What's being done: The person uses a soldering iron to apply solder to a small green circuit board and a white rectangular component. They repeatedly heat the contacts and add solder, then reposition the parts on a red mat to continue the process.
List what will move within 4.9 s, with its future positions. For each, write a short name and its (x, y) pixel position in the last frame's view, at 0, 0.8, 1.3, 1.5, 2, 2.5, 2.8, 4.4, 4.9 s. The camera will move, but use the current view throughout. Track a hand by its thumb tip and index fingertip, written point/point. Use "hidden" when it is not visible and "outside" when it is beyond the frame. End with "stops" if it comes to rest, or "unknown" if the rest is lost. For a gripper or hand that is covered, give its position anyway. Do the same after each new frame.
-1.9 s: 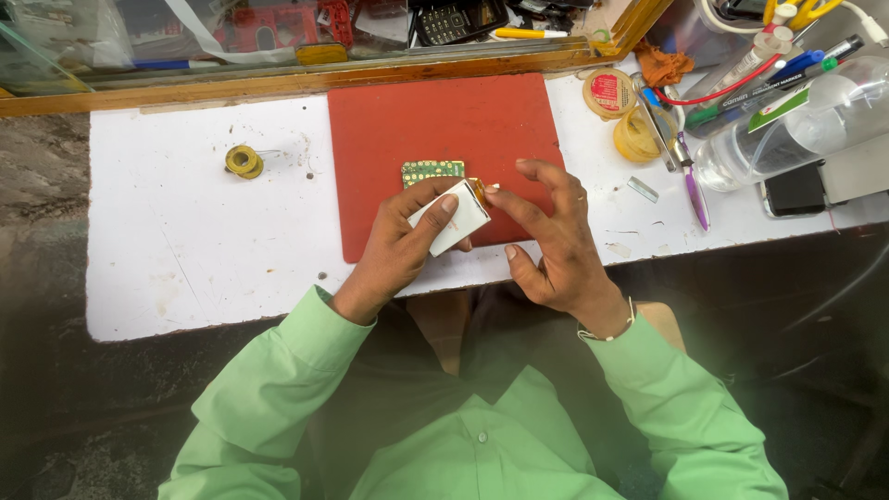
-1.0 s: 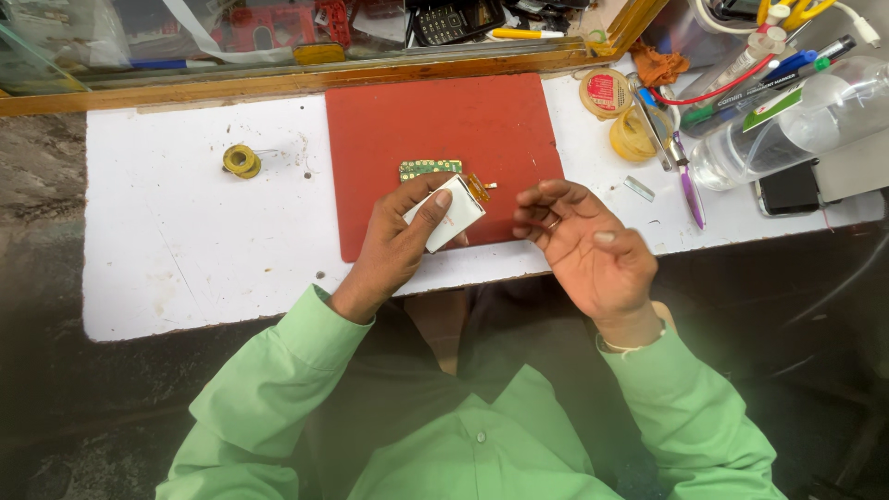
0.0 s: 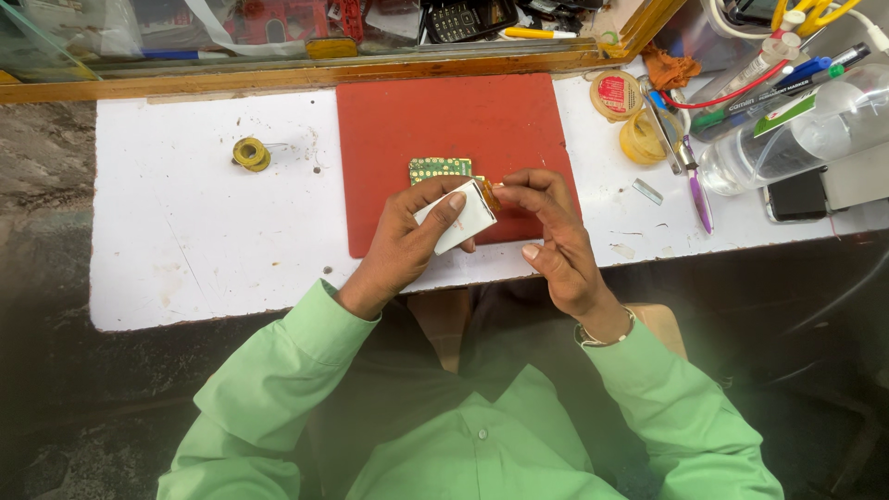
white rectangular display with orange flex cable: (457, 215) (450, 217) (437, 208) (438, 210) (434, 211) (405, 204) (393, 206) (374, 204) (382, 215)
small green circuit board: (442, 168) (442, 168) (442, 168) (442, 168) (442, 168) (442, 168) (442, 168) (419, 198) (422, 209)
left hand: (458, 195)/(480, 188) (452, 198)/(476, 188) (438, 185)/(465, 177) (438, 189)/(465, 180) (436, 191)/(463, 181) (410, 179)/(427, 179) (395, 189)/(382, 193) (390, 226)/(379, 177) (401, 239)/(389, 186)
right hand: (526, 251)/(499, 191) (519, 244)/(508, 184) (502, 230)/(483, 164) (501, 230)/(481, 167) (504, 247)/(488, 191) (526, 232)/(528, 190) (506, 240)/(514, 202) unknown

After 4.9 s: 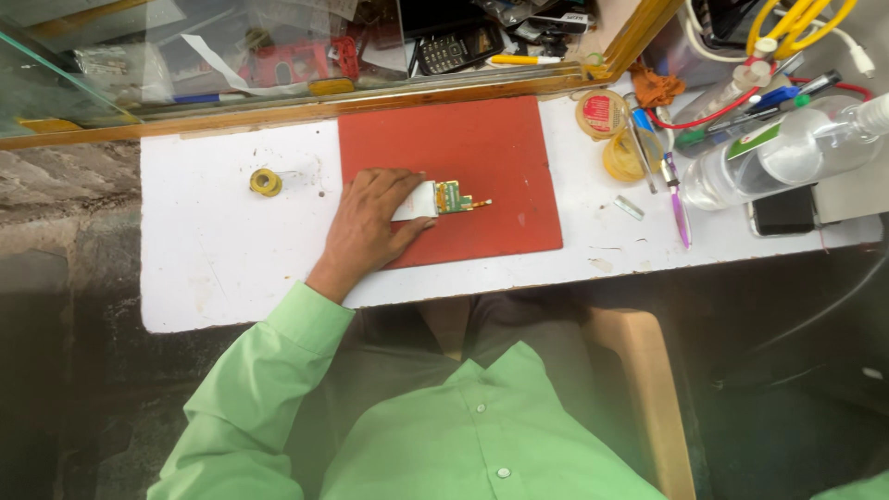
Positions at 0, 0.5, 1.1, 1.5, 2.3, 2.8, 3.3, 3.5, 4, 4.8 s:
white rectangular display with orange flex cable: (415, 201) (441, 208) (453, 216) (465, 238) (488, 231) (493, 224) (487, 219) stops
small green circuit board: (450, 197) (463, 200) (489, 203) (490, 206) (506, 186) (502, 180) (493, 171) (495, 174) stops
dark gray soldering iron: hidden (814, 267) (569, 195) (555, 200) (566, 193) (570, 191) (528, 190) (532, 188) (534, 190) (524, 191)
left hand: (431, 223)/(421, 176) (451, 231)/(447, 191) (465, 215)/(469, 192) (473, 206)/(471, 197) (486, 194)/(495, 195) (489, 184)/(491, 192) (481, 179)/(494, 184) (480, 184)/(495, 180) stops

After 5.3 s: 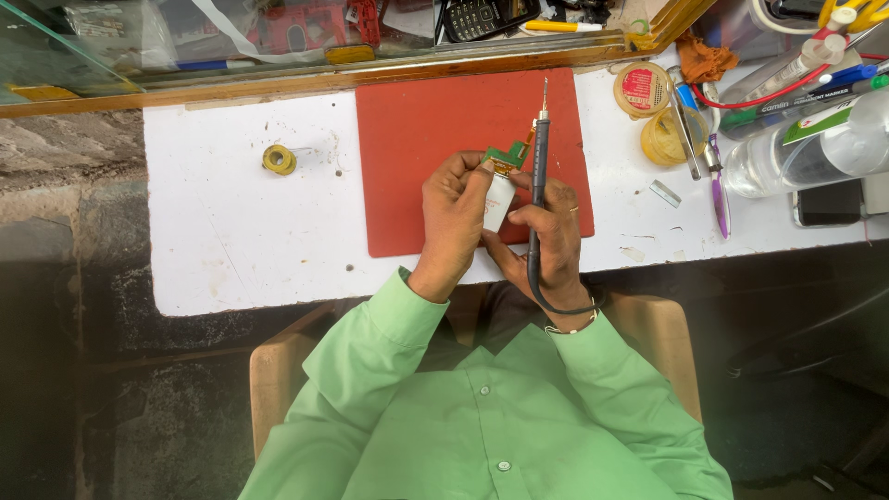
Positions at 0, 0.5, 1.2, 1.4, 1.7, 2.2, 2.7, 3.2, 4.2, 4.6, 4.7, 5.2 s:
white rectangular display with orange flex cable: (499, 201) (498, 201) (499, 201) (499, 201) (498, 201) (496, 201) (494, 201) (495, 201) (476, 194) (478, 200) stops
small green circuit board: (507, 157) (507, 157) (507, 158) (507, 158) (506, 158) (504, 157) (501, 157) (505, 156) (462, 151) (466, 157) stops
dark gray soldering iron: (539, 169) (539, 171) (539, 172) (539, 172) (538, 172) (535, 173) (533, 173) (536, 173) (582, 193) (569, 217) stops
left hand: (487, 162)/(500, 163) (486, 162)/(499, 167) (486, 161)/(497, 168) (486, 163)/(497, 170) (486, 161)/(497, 169) (484, 163)/(496, 170) (480, 163)/(494, 169) (479, 163)/(496, 168) (477, 159)/(464, 147) stops
right hand: (476, 230)/(516, 213) (478, 229)/(517, 215) (476, 231)/(515, 216) (477, 231)/(516, 217) (476, 232)/(515, 216) (476, 234)/(515, 219) (474, 233)/(513, 218) (478, 230)/(514, 217) (586, 226)/(590, 187) (567, 224)/(570, 205) stops

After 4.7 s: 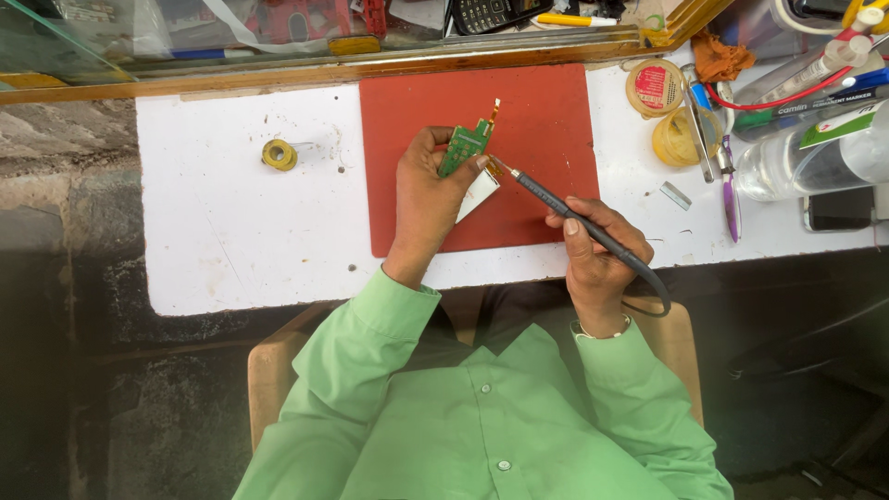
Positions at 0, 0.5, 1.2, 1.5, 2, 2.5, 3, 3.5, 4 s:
small green circuit board: (465, 147) (466, 150) (465, 147) (472, 151) stops
left hand: (483, 157)/(464, 138) (484, 157)/(466, 141) (482, 156)/(465, 141) (493, 166)/(466, 141) (489, 174)/(470, 133) (491, 173)/(473, 132) (489, 174)/(474, 135) (486, 175)/(473, 137) (489, 166)/(469, 133)
right hand: (568, 219)/(572, 201) (566, 215)/(569, 199) (583, 204)/(581, 193) (588, 204)/(587, 197) (583, 205)/(580, 199) stops

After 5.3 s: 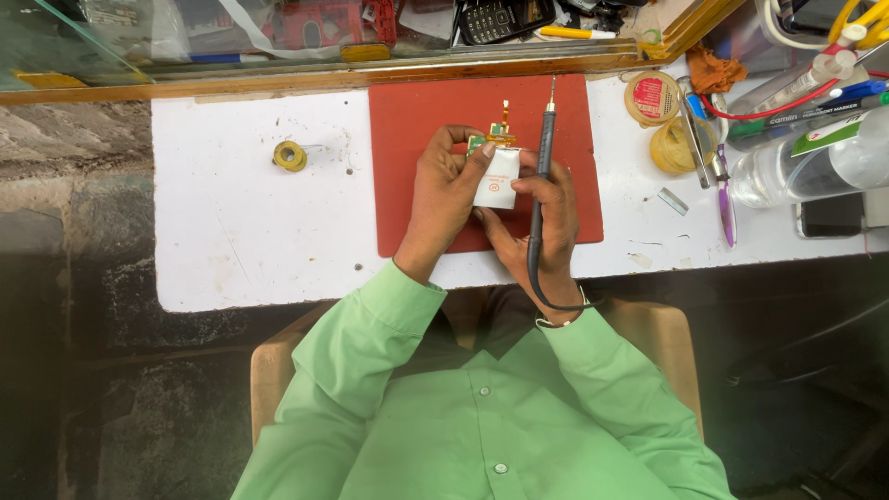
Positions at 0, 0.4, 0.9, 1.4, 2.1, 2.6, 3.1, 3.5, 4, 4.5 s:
white rectangular display with orange flex cable: (496, 178) (490, 193) (467, 196) (477, 193) stops
small green circuit board: (483, 142) (463, 164) (432, 135) (422, 146) stops
dark gray soldering iron: (543, 164) (567, 179) (590, 220) (571, 210) stops
left hand: (488, 145)/(483, 137) (498, 159)/(470, 159) (446, 133)/(425, 99) (483, 214)/(484, 174) (475, 217)/(481, 175) stops
right hand: (476, 210)/(517, 183) (512, 211)/(544, 192) (591, 235)/(591, 200) (550, 206)/(554, 190) (547, 199)/(549, 185) stops

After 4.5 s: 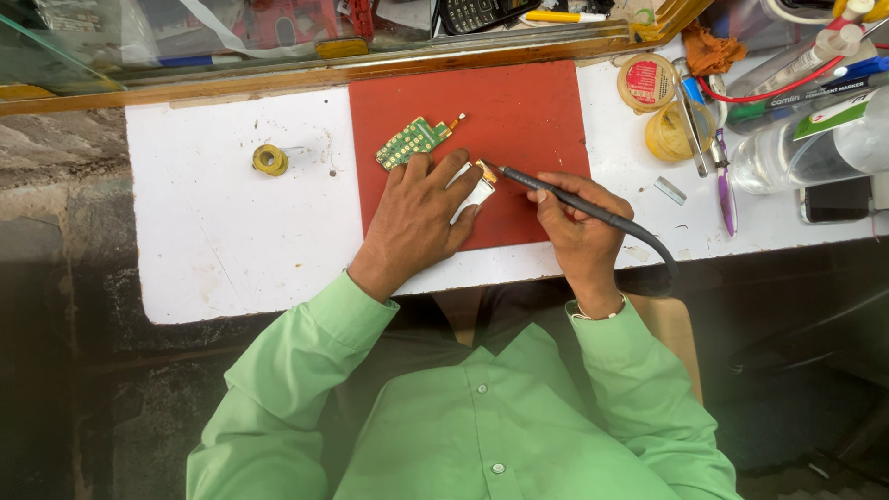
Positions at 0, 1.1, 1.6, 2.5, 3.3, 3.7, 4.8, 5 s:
dark gray soldering iron: (565, 196) (570, 202) (571, 204) (569, 209) (573, 211) (573, 213) (579, 218) (576, 221)
right hand: (540, 190)/(542, 174) (545, 196)/(547, 180) (546, 198)/(549, 183) (545, 200)/(549, 185) (548, 203)/(551, 189) (549, 205)/(553, 191) stops

